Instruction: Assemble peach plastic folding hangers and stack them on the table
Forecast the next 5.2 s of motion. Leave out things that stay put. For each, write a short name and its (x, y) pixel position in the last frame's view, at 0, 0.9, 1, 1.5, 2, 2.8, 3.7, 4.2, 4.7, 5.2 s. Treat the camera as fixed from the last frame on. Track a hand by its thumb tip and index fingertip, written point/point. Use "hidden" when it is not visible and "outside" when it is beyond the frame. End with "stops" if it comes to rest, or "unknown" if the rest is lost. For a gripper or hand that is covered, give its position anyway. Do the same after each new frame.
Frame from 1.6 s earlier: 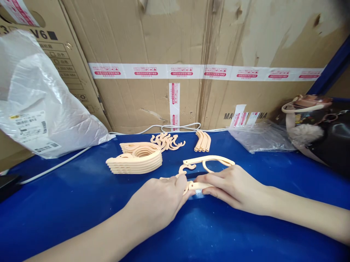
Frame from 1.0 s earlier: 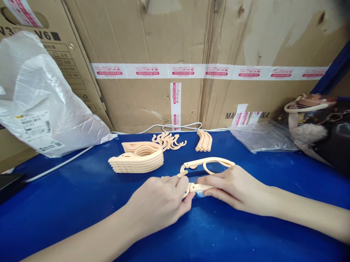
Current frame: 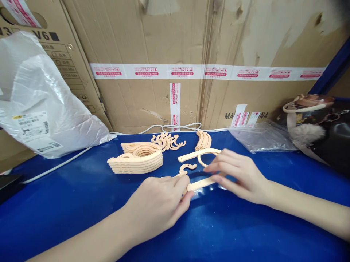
peach folding hanger: (207, 169) (212, 174) (212, 176) (214, 175) (216, 176) (214, 182) (203, 212) (190, 206) (183, 183) (192, 182)
small peach hanger clip: (182, 170) (182, 170) (182, 170) (182, 170) (182, 170) (182, 170) (183, 164) (227, 159) (222, 178) (212, 166)
left hand: (192, 190)/(184, 196) (190, 197)/(187, 195) (190, 204)/(186, 205) (171, 192)/(193, 194) (193, 205)/(197, 204) (186, 212)/(212, 214) (179, 188)/(196, 197) (181, 187)/(179, 187) (178, 171)/(181, 174) (197, 193)/(195, 191)
right hand: (213, 177)/(206, 174) (210, 160)/(206, 157) (211, 160)/(206, 156) (213, 156)/(210, 152) (214, 155)/(210, 150) (210, 167)/(202, 160) (195, 164)/(195, 164) (217, 147)/(209, 149) (214, 186)/(207, 187) (212, 169)/(214, 180)

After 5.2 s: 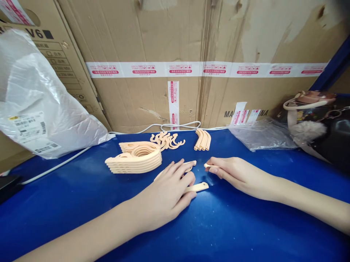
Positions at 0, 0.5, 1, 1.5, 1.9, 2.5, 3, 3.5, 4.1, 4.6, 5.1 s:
peach folding hanger: (190, 182) (193, 178) (195, 179) (197, 182) (198, 183) (187, 194) (188, 194) (190, 192) (201, 194) (203, 194) (193, 170)
small peach hanger clip: (210, 167) (213, 175) (213, 179) (216, 184) (219, 186) (216, 191) (214, 190) (211, 193) (209, 195) (212, 187) (203, 159)
left hand: (196, 193)/(193, 191) (194, 185)/(196, 181) (195, 187)/(196, 190) (196, 190)/(200, 192) (197, 191)/(204, 190) (175, 180)/(197, 183) (179, 172)/(183, 173) (181, 173)/(184, 176) (181, 184)/(194, 179) (195, 213)/(199, 176) (192, 187)/(189, 158)
right hand: (210, 169)/(213, 180) (207, 181)/(206, 186) (211, 182)/(210, 183) (208, 190)/(216, 186) (209, 189)/(217, 188) (224, 204)/(219, 207) (224, 213)/(223, 210) (225, 202)/(208, 210) (210, 183)/(207, 178) (210, 180)/(206, 172) (211, 163)/(221, 173)

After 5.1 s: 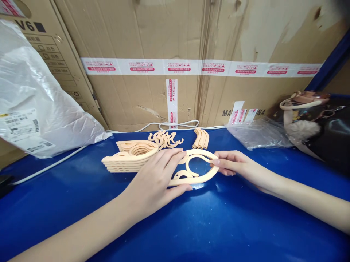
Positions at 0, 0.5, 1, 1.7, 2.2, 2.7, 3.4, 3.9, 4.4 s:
peach folding hanger: (191, 168) (191, 169) (168, 141) (132, 148) stops
small peach hanger clip: (201, 156) (201, 158) (176, 131) hidden hidden hidden hidden hidden hidden
left hand: (190, 185)/(187, 156) (187, 185)/(188, 156) (162, 158)/(167, 128) (127, 151)/(136, 137) (130, 151)/(137, 138) (118, 134)/(124, 129) (119, 142)/(126, 141) (122, 145)/(127, 140) (121, 145)/(127, 140)
right hand: (210, 161)/(219, 170) (209, 163)/(216, 172) (206, 166)/(197, 165) (199, 187)/(186, 169) stops

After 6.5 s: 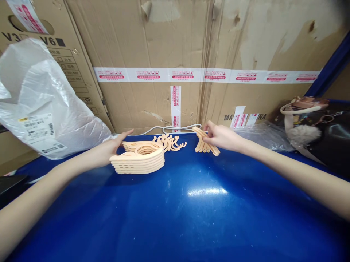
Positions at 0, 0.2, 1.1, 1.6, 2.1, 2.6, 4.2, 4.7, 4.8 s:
pair of curved peach hanger arms: (207, 140) (203, 165) (198, 199) stops
peach hanger hook: hidden hidden hidden (176, 145) (173, 145) (181, 143) (206, 174) stops
left hand: (130, 155)/(133, 131) (130, 154)/(135, 134) (124, 128)/(129, 123) (181, 196)/(181, 194) (186, 203)/(183, 196) (184, 202)/(179, 200) stops
right hand: (203, 139)/(204, 132) (204, 167)/(197, 158) (195, 175)/(196, 169) (174, 145)/(176, 143) (177, 150)/(177, 148) (185, 150)/(186, 150) (163, 138)/(159, 134) stops

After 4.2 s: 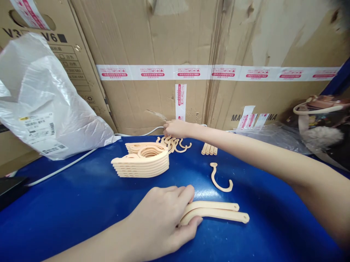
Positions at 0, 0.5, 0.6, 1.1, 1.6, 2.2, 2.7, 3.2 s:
small peach hanger clip: hidden hidden hidden hidden (185, 147) (190, 173) (190, 170) (190, 170)
left hand: (196, 217)/(189, 214) (195, 217)/(188, 212) (195, 217)/(188, 213) (195, 216)/(188, 213) (194, 218)/(188, 214) (198, 208)/(199, 187) (195, 207)/(195, 179) (196, 206)/(196, 180)
right hand: (168, 140)/(163, 135) (168, 140)/(164, 135) (167, 140)/(163, 136) (168, 138)/(165, 134) (195, 140)/(195, 139) (198, 170)/(199, 170) (171, 138)/(166, 140) (174, 132)/(170, 135)

